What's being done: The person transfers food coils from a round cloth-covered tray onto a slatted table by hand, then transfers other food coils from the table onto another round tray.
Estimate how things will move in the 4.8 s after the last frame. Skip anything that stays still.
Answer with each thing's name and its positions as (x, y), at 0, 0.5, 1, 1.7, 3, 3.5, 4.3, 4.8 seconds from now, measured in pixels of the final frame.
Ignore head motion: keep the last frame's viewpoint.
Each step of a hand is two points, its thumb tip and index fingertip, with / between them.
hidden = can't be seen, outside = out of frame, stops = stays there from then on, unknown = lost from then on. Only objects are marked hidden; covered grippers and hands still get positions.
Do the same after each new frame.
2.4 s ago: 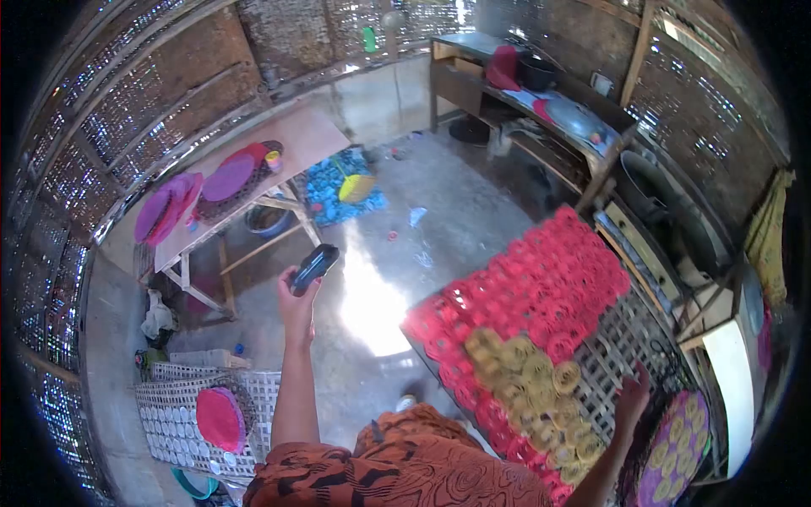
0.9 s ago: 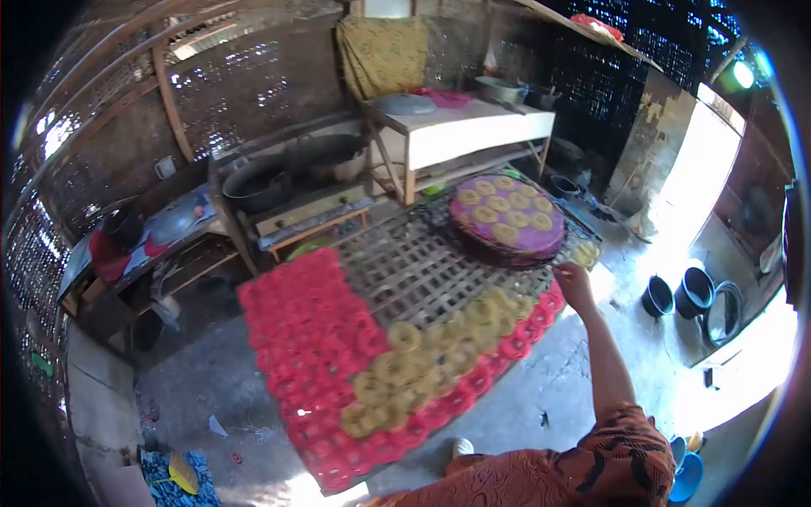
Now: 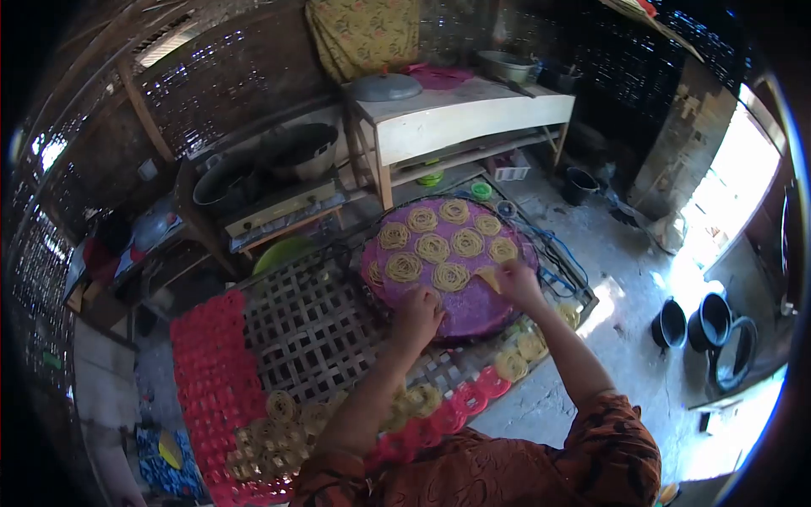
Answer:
yellow food coil: hidden (370, 293) (233, 422) hidden hidden hidden hidden hidden
yellow food coil: (489, 278) (451, 292) (297, 401) hidden hidden hidden hidden hidden
yellow food coil: (403, 267) (403, 267) (403, 267) (403, 267) (320, 242) (237, 361) (260, 349) (250, 359)
yellow food coil: (450, 276) (450, 276) (450, 276) (450, 276) (330, 365) (288, 378) stops
yellow food coil: (432, 247) (432, 247) (432, 247) (432, 247) (432, 247) (432, 247) (425, 246) (343, 277)
left hand: (440, 312)/(434, 307) (342, 296)/(348, 295) (212, 420)/(219, 416) (256, 378)/(257, 374) (301, 249)/(302, 246) (228, 341)/(235, 342) (252, 345)/(244, 339) (255, 346)/(244, 337)
right hand: (502, 277)/(501, 275) (463, 284)/(458, 266) (304, 391)/(293, 381) (437, 329)/(434, 319) (332, 358)/(324, 342) (293, 370)/(281, 357) (424, 254)/(427, 252) (348, 275)/(345, 259)

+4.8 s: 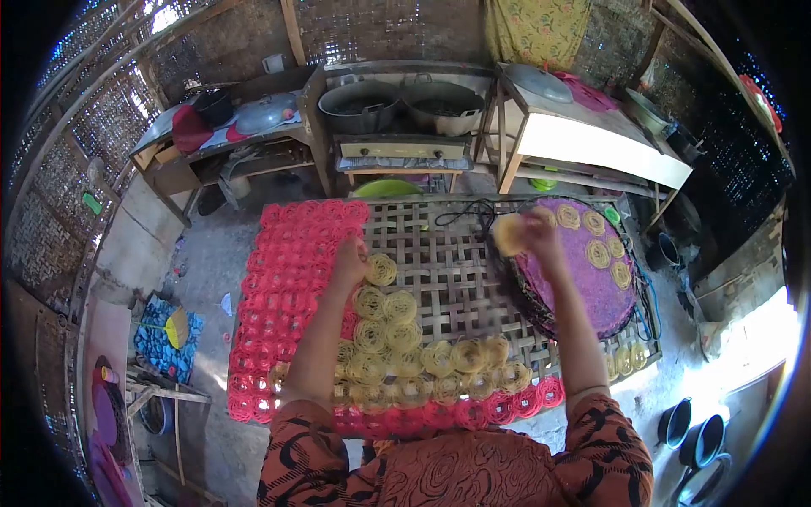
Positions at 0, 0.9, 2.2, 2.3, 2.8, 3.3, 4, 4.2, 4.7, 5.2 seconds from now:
yellow food coil: (509, 234) (401, 284) stops
yellow food coil: (544, 217) (539, 217) (372, 252) stops
yellow food coil: (568, 217) (568, 217) (568, 217) (568, 213) (429, 210) (376, 230) stops
yellow food coil: (593, 223) (593, 223) (593, 223) (593, 223) (593, 223) (593, 223) (608, 212) (574, 185) (381, 207) (383, 208)
left hand: (370, 264)/(363, 251) (324, 300)/(323, 288) (270, 363)/(266, 351) (276, 353)/(273, 341) (284, 355)/(281, 347) (273, 390)/(269, 382) (274, 355)/(273, 344) (273, 365)/(271, 354) (267, 395)/(263, 388) (283, 349)/(283, 338)
right hand: (521, 234)/(521, 219) (546, 222)/(544, 219) (567, 222)/(566, 220) (575, 216)/(576, 214) (440, 198)/(440, 181) (394, 222)/(387, 204) (610, 211)/(612, 213) (573, 176)/(570, 173) (403, 201)/(401, 194) (599, 260)/(599, 262)

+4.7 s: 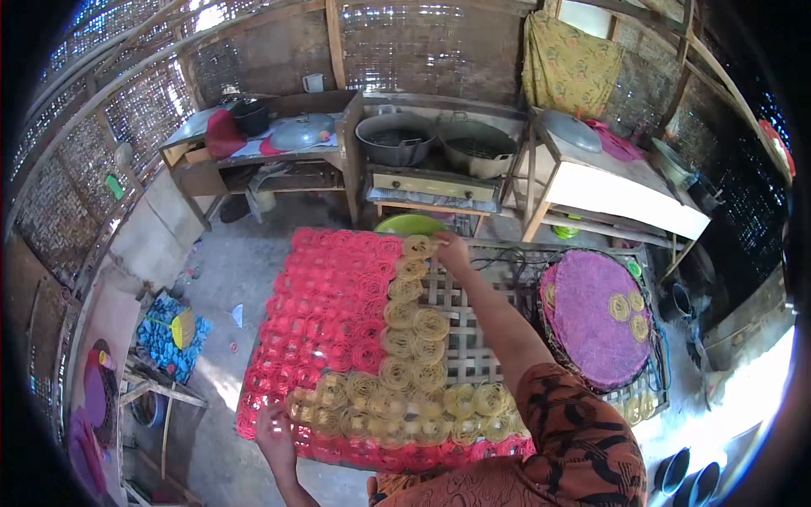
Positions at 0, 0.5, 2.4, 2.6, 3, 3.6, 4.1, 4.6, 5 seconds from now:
yellow food coil: (618, 307) (618, 307) (431, 301) stops
yellow food coil: (636, 300) (636, 300) (634, 301) (657, 291) (482, 263) (438, 280) stops
yellow food coil: (639, 327) (639, 327) (639, 327) (639, 327) (639, 327) (639, 327) (643, 295) (440, 258) (441, 258)
left hand: (285, 419)/(282, 412) (310, 378)/(312, 367) (291, 384)/(293, 374) (307, 378)/(309, 367) (327, 383)/(328, 374) (291, 408)/(293, 399) (346, 383)/(348, 372) (331, 424)/(331, 417) (308, 417)/(308, 411)
right hand: (441, 243)/(439, 235) (620, 314)/(620, 315) (628, 294)/(630, 298) (666, 287)/(660, 285) (481, 255)/(479, 250) (617, 304)/(616, 304) (653, 288)/(650, 284) (449, 256)/(450, 250) (568, 327)/(576, 316)

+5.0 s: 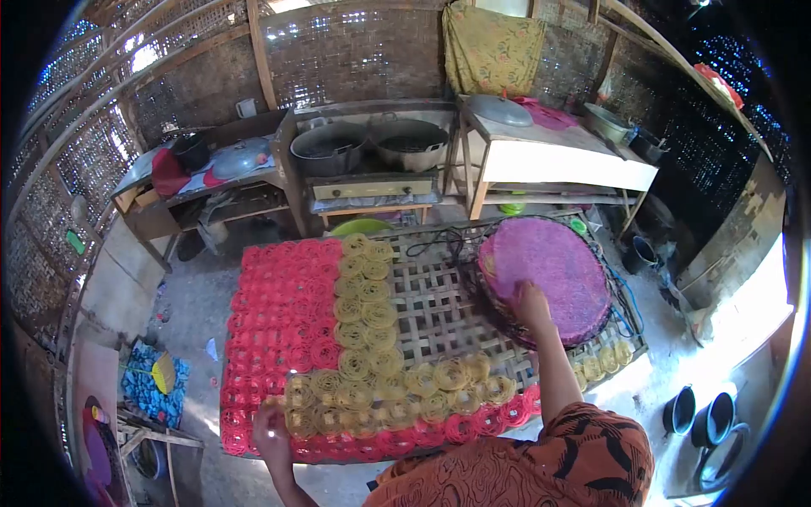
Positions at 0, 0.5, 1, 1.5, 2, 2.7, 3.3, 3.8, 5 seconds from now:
round purple mesh cloth: (549, 276) (554, 279) (561, 272) (571, 256) (491, 243) (238, 440) hidden hidden (154, 429)
round woven tray with pink cloth: hidden hidden hidden (543, 269) (296, 316) outside (249, 411) (274, 386) (289, 388)
yellow food coil: hidden hidden hidden hidden (370, 296) (370, 296) (320, 395) (364, 368) (408, 352)
yellow food coil: hidden hidden hidden hidden (345, 248) (345, 248) (345, 248) (345, 248) (371, 331)
left hand: (279, 417)/(277, 412) (405, 357)/(406, 343) (498, 283)/(497, 285) (509, 271)/(507, 258) (232, 392)/(234, 378) unknown
right hand: (513, 291)/(520, 278) (517, 304)/(520, 299) (520, 305)/(522, 296) (592, 260)/(585, 262) (593, 214)/(584, 211) (285, 437)/(275, 424) (319, 400)/(319, 390) (372, 361)/(375, 358) (403, 310)/(398, 309)

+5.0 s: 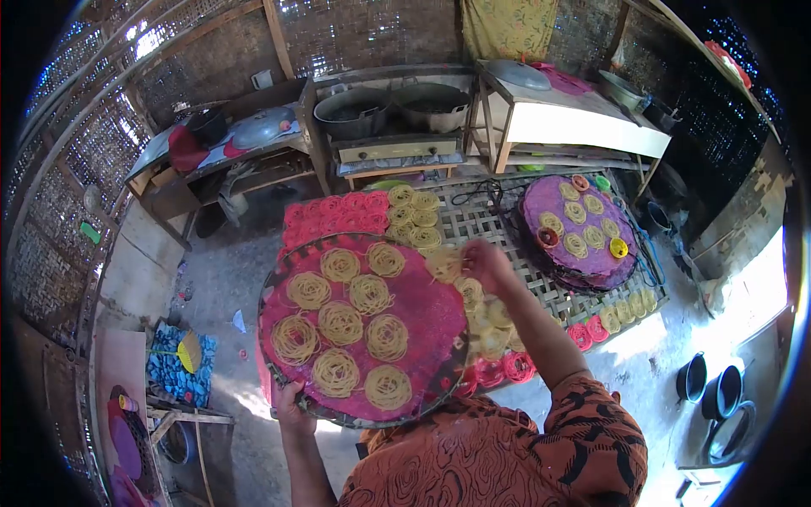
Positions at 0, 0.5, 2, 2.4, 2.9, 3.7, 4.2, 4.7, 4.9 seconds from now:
round woven tray with pink cloth: (362, 330) (347, 328) (389, 311) (384, 325) (390, 319) (363, 316) (315, 318) (318, 323) (317, 328)
yellow food coil: (369, 294) (369, 294) (401, 272) (435, 229) hidden hidden hidden hidden hidden
yellow food coil: (340, 265) (340, 265) (340, 265) (340, 265) (340, 265) (457, 208) (453, 217) stops
left hand: (297, 383)/(293, 357) (283, 390)/(278, 369) (330, 363)/(324, 349) (321, 381)/(313, 356) (318, 382)/(315, 356) (300, 383)/(296, 363) (265, 396)/(258, 378) (269, 402)/(259, 383) (270, 406)/(259, 386)
right hand: (466, 248)/(460, 247) (473, 258)/(469, 247) (402, 297)/(393, 287) (460, 195)/(455, 200) (424, 206)/(415, 218) (455, 205)/(455, 190) (455, 206)/(454, 198) (409, 236)/(409, 231) (409, 233)/(410, 229)

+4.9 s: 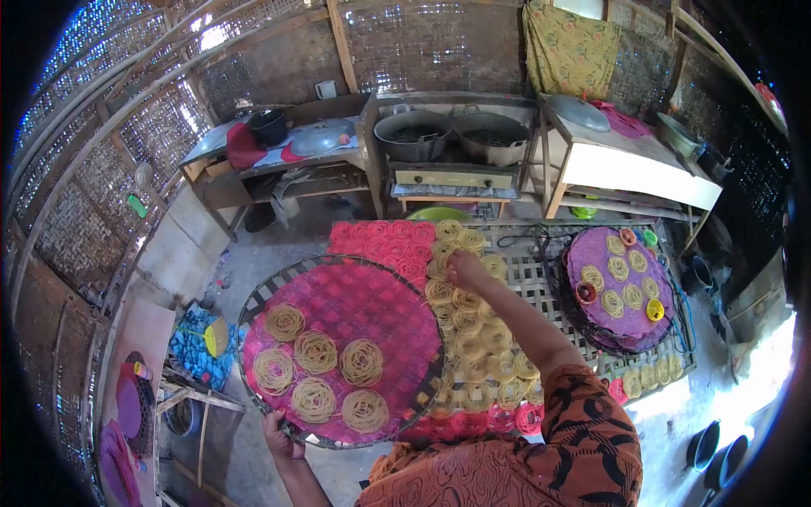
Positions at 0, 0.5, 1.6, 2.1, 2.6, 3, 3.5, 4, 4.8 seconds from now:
round woven tray with pink cloth: (341, 350) (346, 350) (395, 309) (379, 318) (409, 326) (468, 347) (399, 342) (406, 312) (378, 302)
yellow food coil: (361, 363) (361, 363) (427, 320) (484, 244) (485, 223) hidden hidden hidden hidden
yellow food coil: (284, 323) (284, 323) (284, 323) (284, 323) (284, 323) (442, 297) (531, 310) (529, 325) (526, 343)
yellow food coil: (365, 411) (365, 411) (365, 411) (365, 411) (365, 411) (365, 411) (365, 411) (365, 411) (533, 313)
left hand: (280, 412)/(273, 391) (284, 409)/(277, 391) (351, 363)/(341, 345) (329, 374)/(319, 354) (349, 378)/(344, 358) (401, 375)/(397, 361) (330, 378)/(328, 361) (352, 361)/(343, 340) (333, 359)/(321, 337)
right hand: (449, 271)/(451, 266) (491, 225)/(488, 228) (413, 335)/(419, 321) (494, 232)/(493, 230) (492, 218)/(488, 213) (441, 319)/(443, 299) (538, 295)/(535, 290) (510, 339)/(508, 327) (536, 304)/(535, 298)

